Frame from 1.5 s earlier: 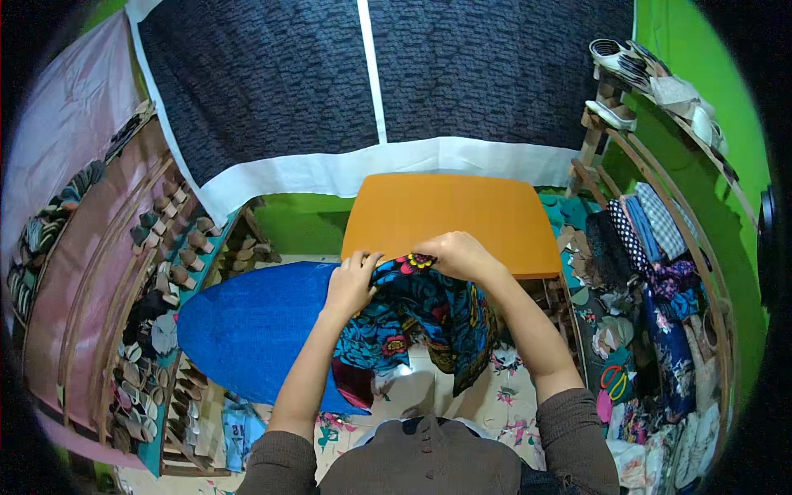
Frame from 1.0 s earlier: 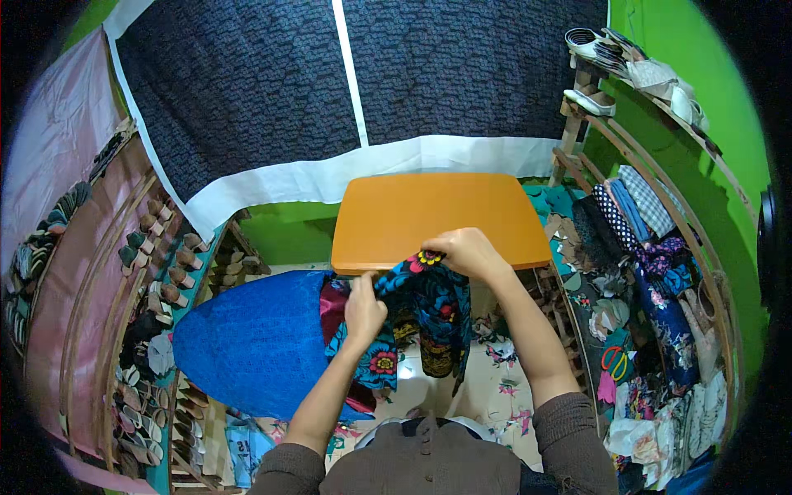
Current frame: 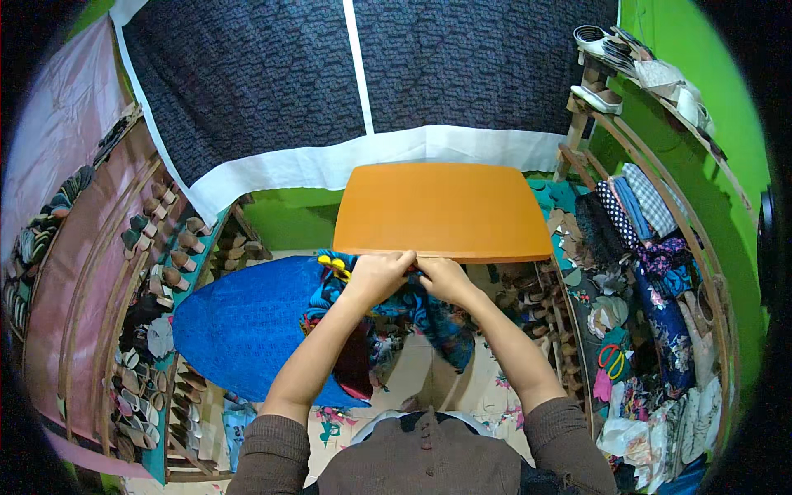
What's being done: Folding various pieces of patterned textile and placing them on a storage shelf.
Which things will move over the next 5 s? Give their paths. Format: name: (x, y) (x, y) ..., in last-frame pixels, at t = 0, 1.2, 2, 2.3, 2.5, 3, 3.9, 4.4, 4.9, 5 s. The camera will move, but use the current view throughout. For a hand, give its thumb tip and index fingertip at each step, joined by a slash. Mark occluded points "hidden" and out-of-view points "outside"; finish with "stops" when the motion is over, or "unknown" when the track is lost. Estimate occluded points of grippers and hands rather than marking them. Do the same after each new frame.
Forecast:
blue and black floral batik cloth with yellow border: (415, 304) (400, 322) (421, 277) (437, 261) (447, 223) (443, 172) (434, 215) stops
left hand: (403, 273)/(402, 258) (402, 290)/(394, 264) (364, 276)/(357, 255) (350, 257)/(351, 248) (354, 203)/(350, 201) (367, 122)/(363, 118) (438, 228)/(432, 216) (426, 207)/(421, 195) (445, 251)/(436, 237) (441, 257)/(434, 240)
right hand: (423, 277)/(415, 259) (418, 270)/(411, 259) (519, 224)/(517, 216) (538, 198)/(545, 196) (542, 171)/(545, 170) (512, 122)/(512, 121) (484, 224)/(488, 227) (499, 199)/(496, 204) (482, 250)/(483, 255) (483, 253)/(484, 256)

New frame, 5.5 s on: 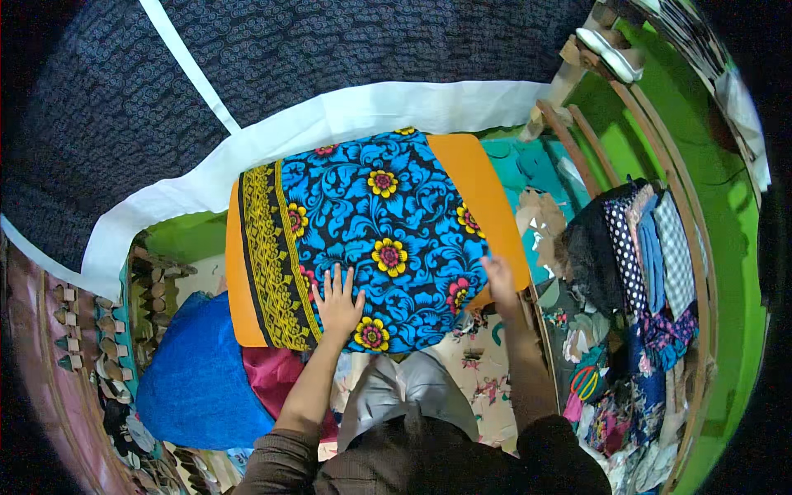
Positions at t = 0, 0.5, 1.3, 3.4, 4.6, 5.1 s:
blue and black floral batik cloth with yellow border: (359, 241) (366, 248) (366, 255) (378, 259) (361, 238) (358, 245)
left hand: (363, 294)/(352, 270) (390, 314)/(375, 292) (382, 312)/(374, 294) (434, 331)/(431, 309) (298, 304)/(270, 308) (296, 340)/(293, 328)
right hand: (483, 265)/(483, 267) (480, 308)/(475, 308) (463, 331)/(466, 330) (457, 327)/(455, 329) (459, 246)/(465, 231) (464, 272)/(471, 249)

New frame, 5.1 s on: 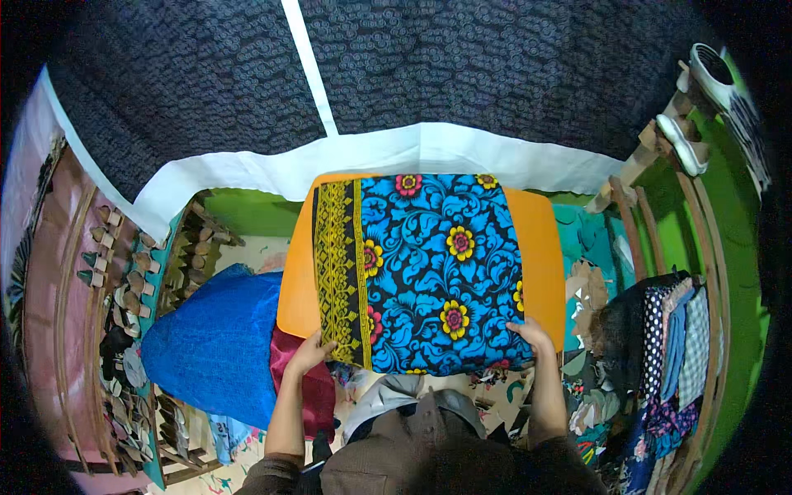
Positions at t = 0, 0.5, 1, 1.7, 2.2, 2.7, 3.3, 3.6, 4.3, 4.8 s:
blue and black floral batik cloth with yellow border: (421, 272) (442, 383) (446, 481) outside (422, 449) (458, 338) (443, 278) (442, 279) (448, 289) (461, 229)
left hand: (336, 342)/(336, 330) (299, 393)/(294, 376) (327, 444)/(325, 427) (236, 434)/(216, 418) (285, 380)/(285, 357) (314, 275)/(309, 265) (369, 201)/(362, 186) (421, 241)/(419, 219) (375, 221)/(379, 210) (374, 181)/(377, 172)
right hand: (508, 323)/(519, 304) (565, 371)/(560, 357) (597, 402)/(595, 384) (532, 427)/(547, 418) (571, 388)/(575, 363) (585, 271)/(587, 259) (511, 210)/(521, 202) (431, 235)/(436, 217) (515, 235)/(512, 223) (550, 191)/(542, 180)

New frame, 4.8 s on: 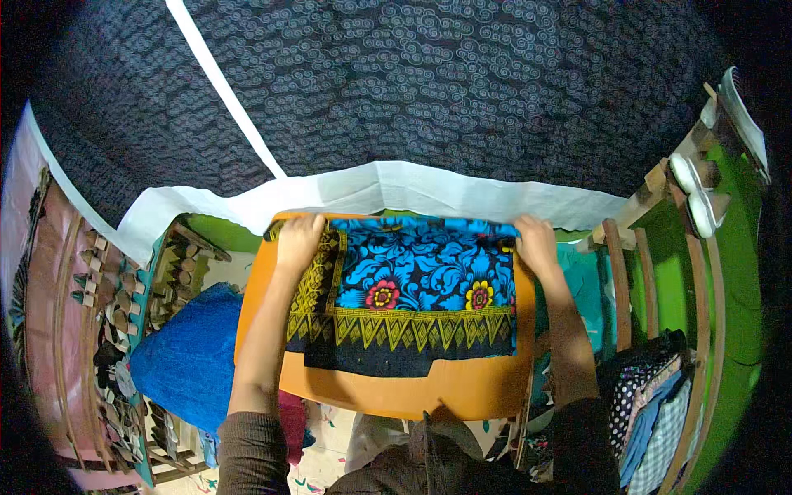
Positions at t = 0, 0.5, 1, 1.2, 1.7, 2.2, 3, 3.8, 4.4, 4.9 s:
blue and black floral batik cloth with yellow border: (402, 285) (393, 317) (397, 323) (397, 323) (398, 320) (408, 316) (399, 317) (441, 285) (432, 296) (441, 302)
left hand: (309, 231)/(312, 221) (322, 361)/(329, 343) (388, 313)/(386, 290) (343, 297)/(334, 275) (342, 282)/(339, 261) (313, 308)/(319, 293) (335, 295)/(354, 300) (380, 258)/(378, 247) (391, 254)/(396, 251) (398, 262)/(395, 255)
right hand: (517, 236)/(509, 222) (505, 358)/(496, 339) (405, 309)/(407, 285) (463, 290)/(470, 270) (391, 348)/(408, 329) (426, 347)/(421, 325) (369, 381)/(354, 365) (450, 337)/(454, 329) (456, 343)/(455, 334) (440, 349)/(458, 348)

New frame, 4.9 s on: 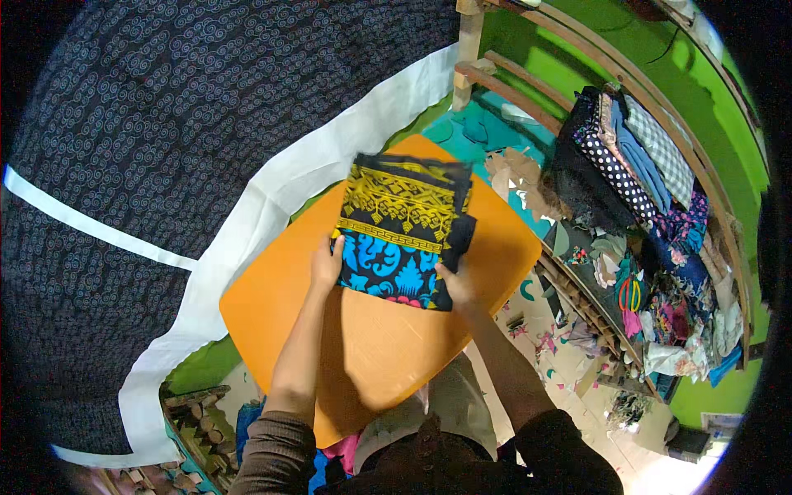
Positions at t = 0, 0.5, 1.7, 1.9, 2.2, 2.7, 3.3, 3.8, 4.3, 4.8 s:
blue and black floral batik cloth with yellow border: (400, 233) (396, 239) (472, 266) (522, 255) (538, 235) (501, 139) (525, 91) (529, 89) (522, 87) (522, 87)
left hand: (339, 236)/(332, 236) (383, 267)/(379, 245) (426, 273)/(425, 260) (479, 254)/(475, 223) (478, 250)/(476, 216) (447, 129)/(441, 116) (516, 56)/(505, 50) (526, 61)/(512, 51) (489, 106)/(509, 90) (484, 166)/(481, 141)
right hand: (435, 264)/(448, 252) (399, 263)/(403, 238) (515, 284)/(505, 277) (556, 283)/(542, 273) (564, 270)/(562, 250) (536, 150)/(548, 129) (559, 89)/(586, 89) (512, 132)/(511, 104) (517, 122)/(520, 98) (508, 166)/(517, 139)

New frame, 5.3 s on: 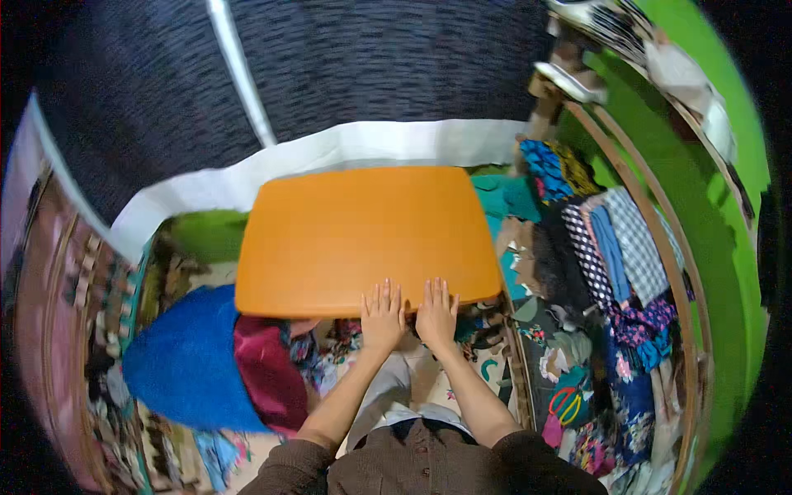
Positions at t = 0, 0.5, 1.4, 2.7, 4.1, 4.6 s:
blue lace fabric: (188, 361) (188, 361) (199, 368) (194, 404) outside outside
left hand: (402, 309)/(396, 286) (281, 403)/(258, 392) (234, 417)/(221, 403) (271, 463)/(243, 445) outside outside
right hand: (421, 304)/(431, 282) (301, 380)/(289, 358) (268, 372)/(286, 362) (235, 411)/(226, 410) outside outside

